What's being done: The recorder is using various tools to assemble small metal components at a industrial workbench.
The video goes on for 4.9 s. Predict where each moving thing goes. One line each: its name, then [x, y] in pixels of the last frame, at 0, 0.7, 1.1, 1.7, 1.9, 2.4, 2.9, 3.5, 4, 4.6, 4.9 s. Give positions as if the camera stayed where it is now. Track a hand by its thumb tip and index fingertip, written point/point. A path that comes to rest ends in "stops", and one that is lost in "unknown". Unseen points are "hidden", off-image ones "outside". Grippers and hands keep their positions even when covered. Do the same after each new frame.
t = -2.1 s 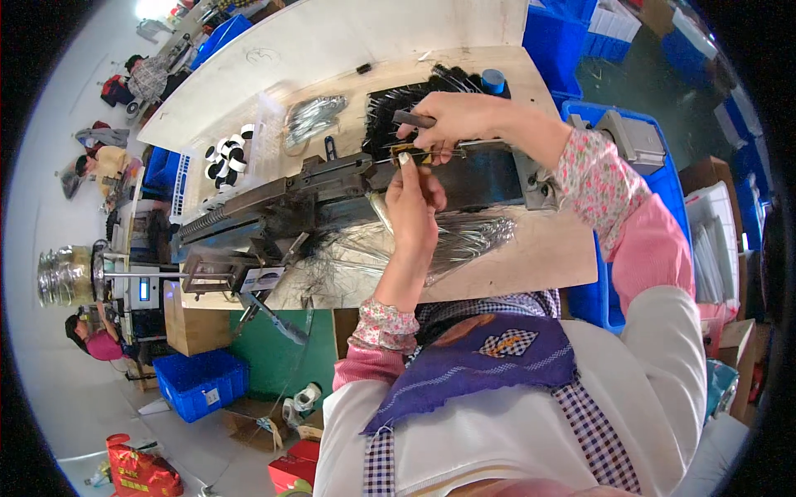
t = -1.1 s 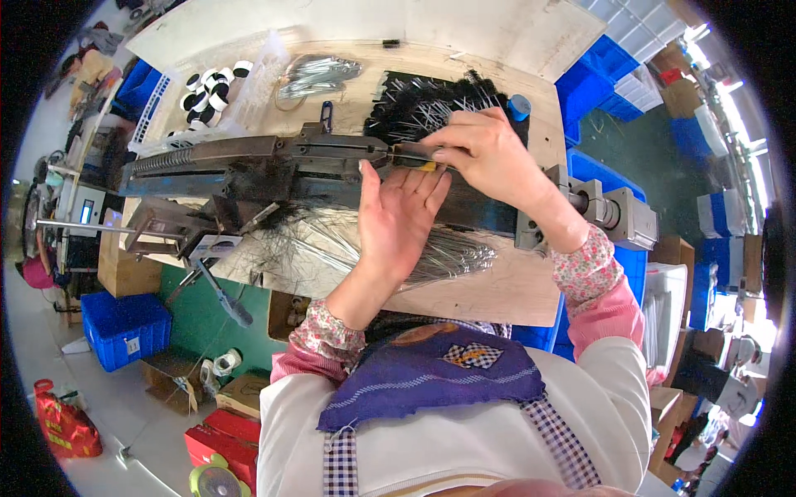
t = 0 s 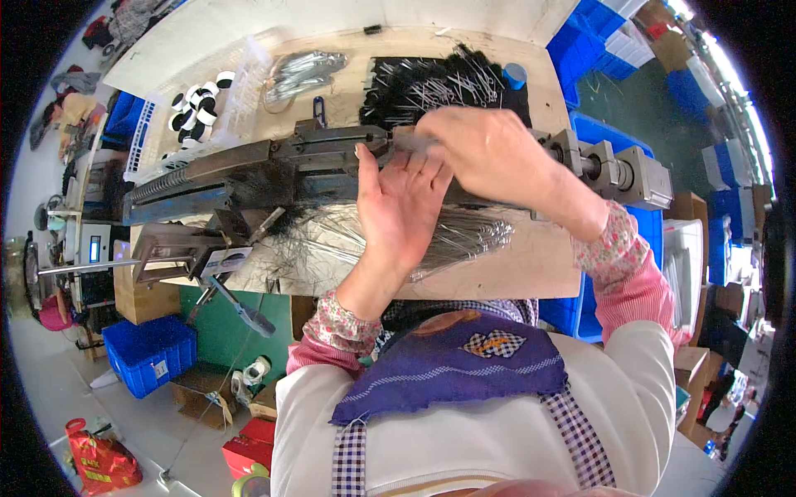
yellow bristle holder: [417, 143] [419, 149] [469, 173] [469, 173] [469, 173] [469, 173] [469, 173] [469, 173] [469, 173] [464, 165] [461, 162]
flat metal comb plate: [412, 140] [458, 229] [472, 262] [615, 196] [574, 195] [459, 150] [447, 143] [430, 133] [407, 132] [437, 205] [439, 180]
silver clamp lever: [401, 206] [401, 206] [401, 206] [401, 206] [401, 206] [401, 206] [401, 206] [401, 206] [320, 196] [383, 208] [383, 208]
blue-handled cutter lever: [255, 321] [255, 321] [255, 321] [224, 317] [248, 326] stops
wire brush stem: [425, 135] [425, 135] [425, 135] [540, 209] [512, 197] [432, 130] hidden hidden hidden hidden hidden
wire brush stem: hidden hidden hidden hidden hidden [403, 171] [400, 155] [396, 135] [385, 132] [433, 137] [433, 137]
left hand: [356, 146]/[426, 134] [383, 138]/[414, 138] [449, 235]/[465, 202] [245, 306]/[202, 310] [438, 300]/[403, 230] [430, 215]/[445, 226] [378, 251]/[393, 250] [381, 161]/[386, 146] [299, 162]/[340, 174] [336, 224]/[343, 232] [255, 222]/[277, 221]
right hand: [435, 147]/[427, 129] [467, 186]/[462, 172] [475, 259]/[470, 250] [583, 191]/[584, 178] [531, 198]/[525, 183] [478, 154]/[473, 142] [492, 101]/[487, 87] [421, 144]/[417, 132] [409, 136]/[404, 131] [440, 194]/[428, 185] [462, 150]/[474, 142]

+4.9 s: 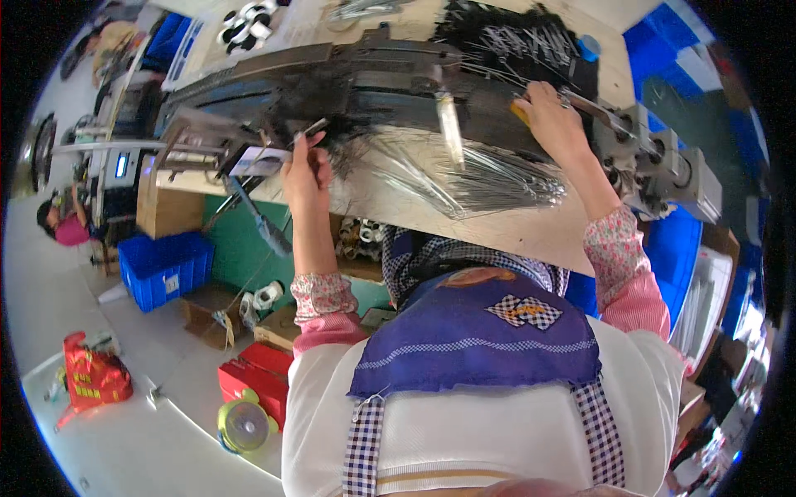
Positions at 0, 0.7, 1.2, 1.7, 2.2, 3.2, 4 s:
yellow bristle holder: [521, 113] [595, 91] [501, 74] [478, 69] [483, 71] [489, 84] [528, 113]
flat metal comb plate: [502, 116] [511, 65] [515, 35] [500, 49] [483, 66] hidden [670, 166]
blue-handled cutter lever: [272, 236] [272, 236] [272, 236] [272, 236] [272, 236] [272, 236] [212, 260]
wire brush stem: [495, 75] [495, 75] [495, 75] hidden hidden hidden [627, 152]
left hand: [296, 136]/[320, 138] [489, 77]/[502, 97] [481, 72]/[502, 95] [426, 68]/[502, 74] [430, 64]/[491, 67] [447, 65]/[479, 70] [225, 256]/[193, 257]
right hand: [523, 101]/[537, 96] [609, 90]/[606, 68] [506, 59]/[492, 52] [507, 91]/[496, 78] [519, 74]/[506, 66] [521, 109]/[522, 89] [638, 149]/[642, 140]

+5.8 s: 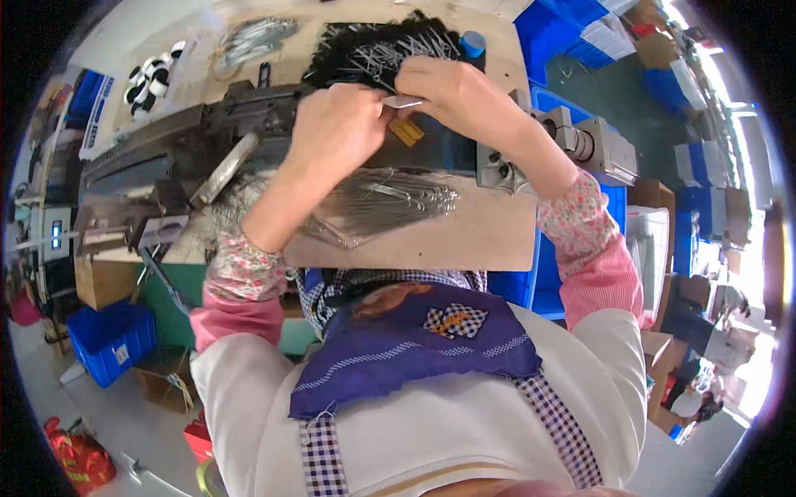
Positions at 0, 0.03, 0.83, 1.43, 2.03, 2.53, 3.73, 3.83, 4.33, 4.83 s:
yellow bristle holder: [405, 129] [405, 129] [409, 126] [411, 125] [509, 150] [376, 100] [353, 97] [344, 93] [353, 99] [340, 97]
flat metal comb plate: [403, 102] [399, 100] [335, 101] hidden hidden [391, 69] [365, 90] [363, 90] [355, 89] hidden
silver clamp lever: [228, 169] [228, 169] [285, 167] [313, 171] stops
wire brush stem: [386, 101] [380, 98] [324, 96] [349, 98] [349, 98] [349, 98] hidden hidden hidden hidden
left hand: [383, 111]/[383, 109] [370, 109]/[373, 102] [286, 130]/[338, 127] [200, 195]/[218, 195] [387, 98]/[398, 118] [359, 99]/[381, 117] [302, 110]/[366, 93] [292, 115]/[348, 107] [294, 109]/[363, 90] [296, 112]/[337, 121]
right hand: [408, 105]/[409, 91] [399, 102]/[400, 89] [343, 105]/[344, 98] [412, 115]/[428, 106] [512, 128]/[520, 124] [386, 91]/[374, 82] [395, 89]/[381, 83] [378, 110]/[363, 104] [384, 91]/[371, 84] [390, 115]/[373, 91]

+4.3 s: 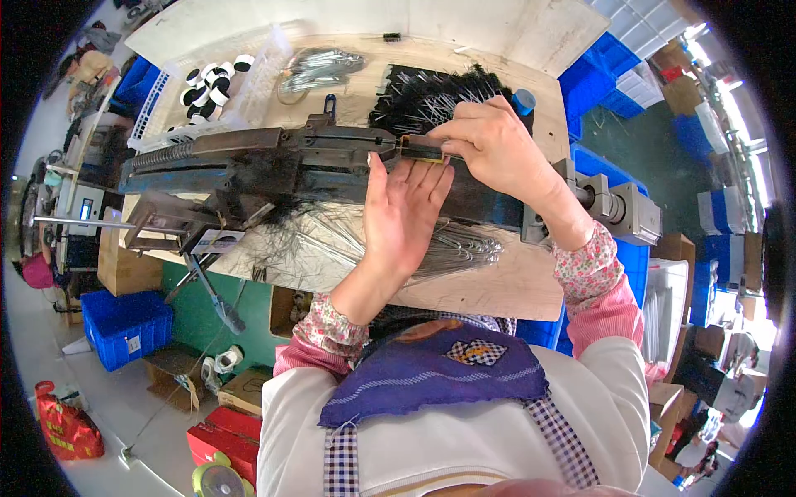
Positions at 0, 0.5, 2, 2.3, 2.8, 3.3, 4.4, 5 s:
yellow bristle holder: [423, 152] [413, 149] [440, 192] [440, 192] [440, 192] hidden hidden [502, 218]
flat metal comb plate: [424, 142] hidden [534, 224] [525, 170] [456, 183] hidden [422, 204] hidden
silver clamp lever: [396, 220] [396, 220] [396, 220] [396, 220] [323, 178] [383, 207] stops
wire brush stem: hidden hidden [456, 253] [460, 174] [457, 146] hidden hidden hidden
wire brush stem: hidden hidden hidden [370, 283] [430, 223] [483, 170] [432, 166] [432, 166]
left hand: [369, 153]/[430, 142] [371, 156]/[408, 171] [341, 274]/[303, 229] [366, 254]/[371, 252] [279, 187]/[289, 198] [478, 178]/[468, 182] [346, 220]/[350, 230] [394, 197]/[408, 210]
right hand: [450, 147]/[439, 138] [456, 173]/[443, 148] [505, 217]/[505, 214] [496, 167]/[491, 157] [478, 181]/[474, 174] [490, 170]/[491, 155] [438, 190]/[414, 179] [508, 215]/[514, 208]

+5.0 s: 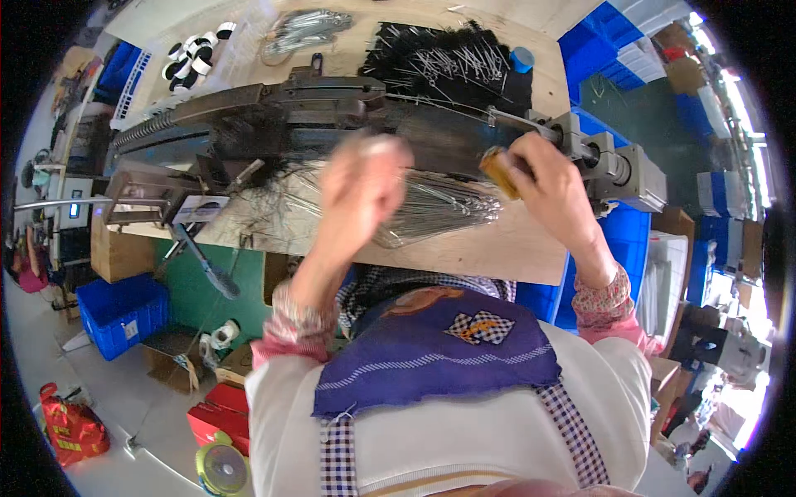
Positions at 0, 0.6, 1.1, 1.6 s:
yellow bristle holder: [501, 173] [445, 60] [425, 96] [414, 96]
left hand: [383, 144]/[399, 158] [456, 103]/[463, 120] [417, 101]/[432, 117] [357, 84]/[437, 92]
right hand: [508, 167]/[514, 160] [474, 57]/[458, 39] [440, 90]/[429, 89] [481, 59]/[478, 37]

